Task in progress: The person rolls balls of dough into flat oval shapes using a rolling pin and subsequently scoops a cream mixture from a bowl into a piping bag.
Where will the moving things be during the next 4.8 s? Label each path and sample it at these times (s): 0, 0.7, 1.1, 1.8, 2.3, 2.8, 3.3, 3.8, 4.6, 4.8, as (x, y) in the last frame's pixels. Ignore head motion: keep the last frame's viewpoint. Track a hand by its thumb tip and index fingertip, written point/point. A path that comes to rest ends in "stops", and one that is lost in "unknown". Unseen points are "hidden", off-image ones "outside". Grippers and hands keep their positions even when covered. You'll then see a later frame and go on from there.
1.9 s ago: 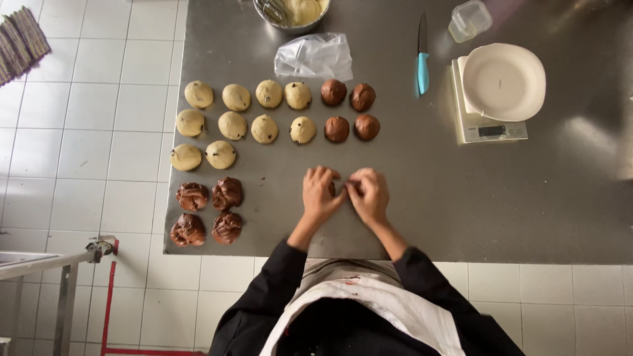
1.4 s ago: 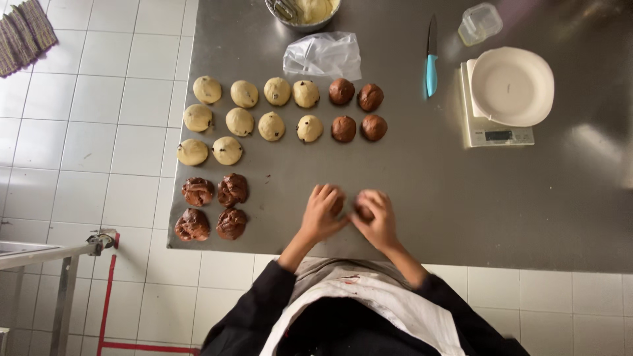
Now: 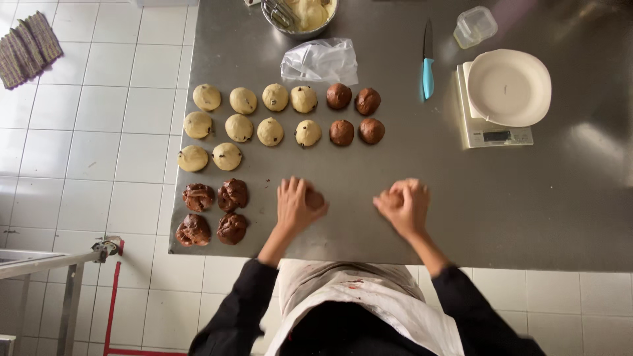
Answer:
chocolate dough ball: (314, 200) (324, 211) (330, 205) (313, 223) (310, 223) (299, 223) (303, 213) (387, 136) (400, 142) (400, 142)
chocolate dough ball: (394, 200) (364, 214) (365, 203) (368, 226) (413, 125) (392, 105) stops
left hand: (325, 201)/(314, 186) (337, 219)/(334, 202) (341, 215)/(341, 195) (323, 233)/(320, 204) (327, 235)/(314, 197) (249, 230)/(239, 222) (220, 238)/(204, 236) (215, 237)/(197, 234) (199, 271)/(186, 269) (244, 246)/(227, 234)
right hand: (377, 199)/(393, 193) (349, 219)/(354, 211) (348, 213)/(351, 189) (354, 244)/(356, 214) (399, 131)/(411, 112) (400, 106)/(407, 94) (300, 225)/(297, 203) (385, 137)/(399, 119) (356, 157)/(357, 132) (255, 218)/(231, 205)

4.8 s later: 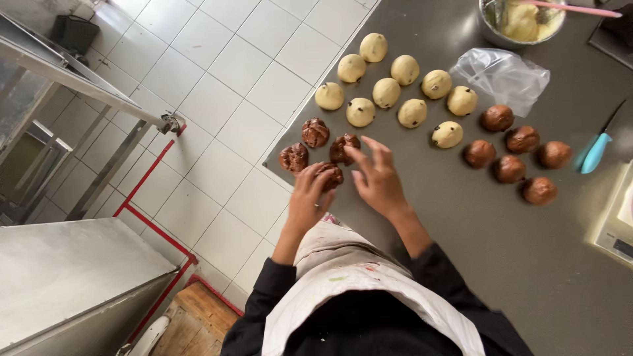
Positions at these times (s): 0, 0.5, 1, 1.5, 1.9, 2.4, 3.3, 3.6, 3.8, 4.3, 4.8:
chocolate dough ball: (328, 177) (338, 211) (402, 225) (408, 225) (406, 223) (396, 216) (395, 205) (417, 210) (400, 191) (406, 180) (419, 180)
chocolate dough ball: (343, 149) (442, 203) (447, 231) (456, 259) (443, 253) (463, 264) (468, 262) (445, 228) (477, 244) (467, 235) (470, 214)
left hand: (331, 191)/(327, 171) (349, 220)/(339, 200) (408, 232)/(409, 225) (412, 235)/(410, 225) (410, 226)/(410, 215) (401, 216)/(400, 198) (401, 212)/(397, 198) (426, 212)/(423, 205) (404, 197)/(402, 178) (415, 183)/(411, 162) (428, 186)/(425, 173)
right hand: (356, 172)/(349, 148) (448, 213)/(450, 197) (435, 217)/(442, 220) (438, 249)/(451, 247) (426, 246)/(437, 248) (440, 246)/(452, 246) (447, 239)/(458, 240) (429, 218)/(438, 222) (469, 227)/(479, 234) (468, 210)/(486, 216) (455, 197)/(468, 202)

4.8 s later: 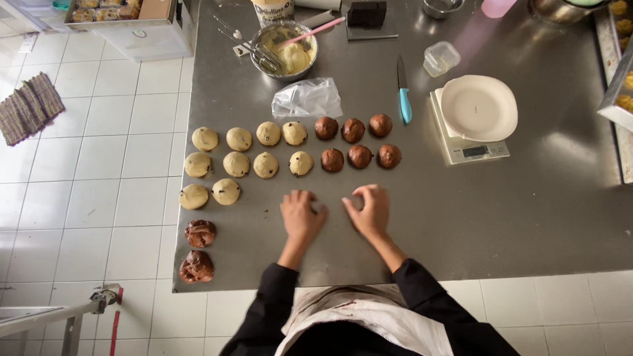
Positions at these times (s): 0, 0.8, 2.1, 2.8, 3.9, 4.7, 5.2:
chocolate dough ball: (309, 211) (293, 212) (301, 203) (293, 224) (300, 245) (257, 191) (257, 191)
chocolate dough ball: (362, 209) (372, 212) (358, 203) (360, 218) (346, 245) (294, 191) (295, 188)
chocolate dough ball: (200, 233) (200, 233) (200, 233) (200, 233) (200, 233) (200, 233) (218, 228)
left hand: (322, 209)/(312, 202) (308, 205)/(298, 197) (318, 202)/(308, 190) (304, 230)/(295, 212) (312, 252)/(299, 215) (265, 214)/(242, 194) (208, 253)/(193, 250)
right hand: (347, 203)/(356, 200) (354, 205)/(364, 197) (340, 196)/(350, 194) (344, 226)/(355, 210) (332, 248)/(332, 232) (285, 198)/(287, 181) (223, 235)/(214, 230)

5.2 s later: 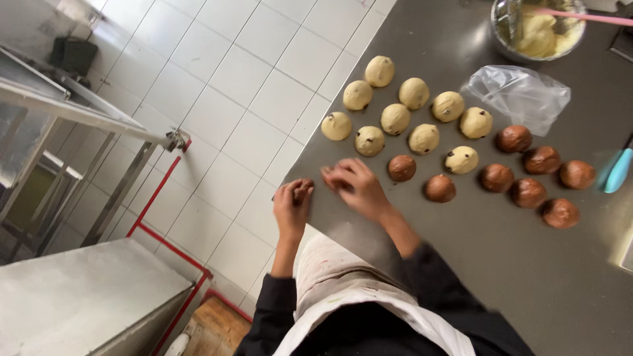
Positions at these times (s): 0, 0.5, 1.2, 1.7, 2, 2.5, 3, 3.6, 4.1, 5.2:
chocolate dough ball: (296, 194) (409, 236) (405, 258) (392, 243) (413, 257) (393, 246) (396, 233) (407, 239) (393, 235) (407, 241)
chocolate dough ball: (337, 179) (496, 265) (470, 293) (491, 279) (470, 274) (486, 298) (478, 275) (444, 260) (468, 274) (435, 255)
left hand: (310, 193)/(300, 183) (432, 232)/(423, 212) (414, 265)/(415, 244) (406, 253)/(397, 231) (425, 272)/(424, 253) (408, 258)/(404, 238) (410, 240)/(404, 221) (424, 251)/(421, 233) (409, 245)/(404, 223) (426, 257)/(426, 239)
right hand: (336, 187)/(332, 178) (478, 244)/(506, 239) (447, 282)/(460, 282) (471, 268)/(492, 273) (448, 269)/(465, 269) (460, 273)/(477, 274) (472, 260)/(493, 264) (435, 257)/(446, 259) (455, 257)/(466, 257) (429, 251)/(440, 248)

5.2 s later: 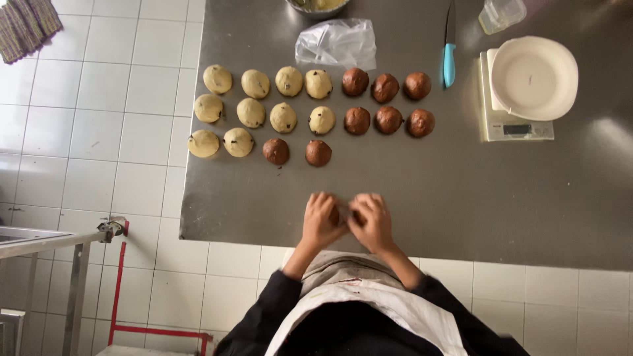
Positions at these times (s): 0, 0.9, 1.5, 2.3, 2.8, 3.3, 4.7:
chocolate dough ball: (332, 215) (328, 216) (339, 187) (347, 168) (352, 150) stops
chocolate dough ball: (358, 215) (372, 219) (394, 188) (378, 171) (388, 153) stops
pale chocolate-chip dough piece: (218, 79) (218, 79) (218, 79) (218, 79) (218, 79) (218, 79) (233, 91)
white rolling pin: outside outside outside outside outside outside (390, 250)
left hand: (347, 222)/(338, 206) (342, 222)/(333, 193) (356, 195)/(337, 167) (353, 191)/(352, 164) (272, 177)/(258, 169) (231, 168)/(210, 164) (245, 99)/(232, 78)
right hand: (347, 215)/(353, 207) (350, 227)/(364, 202) (376, 199)/(391, 171) (382, 176)/(383, 157) outside outside (395, 244)/(390, 251)

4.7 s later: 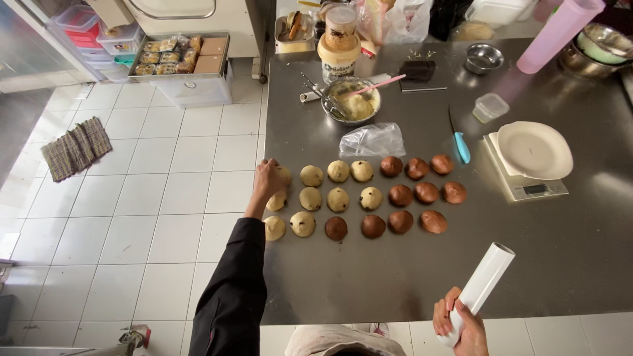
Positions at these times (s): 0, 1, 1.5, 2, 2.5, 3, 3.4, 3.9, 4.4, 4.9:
pale chocolate-chip dough piece: (281, 175) (361, 277) (355, 269) (354, 263) (352, 271) (354, 266) (355, 272) (353, 270) (364, 275) (371, 278)
white rolling pin: (477, 292) (374, 279) (355, 261) (355, 268) (354, 286) (353, 253) (360, 287) (361, 316) (444, 287) (450, 282)
left hand: (289, 181)/(279, 165) (348, 283)/(331, 258) (338, 236)/(332, 213) (344, 260)/(329, 235) (344, 300)/(328, 272) (342, 240)/(329, 211) (347, 282)/(335, 258) (333, 321)/(345, 305) (361, 252)/(352, 236) (376, 259)/(372, 241)
right hand: (460, 302)/(454, 312) (379, 290)/(388, 271) (357, 248)/(366, 218) (361, 260)/(369, 230) (368, 293)/(370, 263) (358, 234)/(367, 207) (371, 273)/(370, 249) (380, 315)/(375, 304) (434, 302)/(446, 300) (436, 298)/(449, 296)

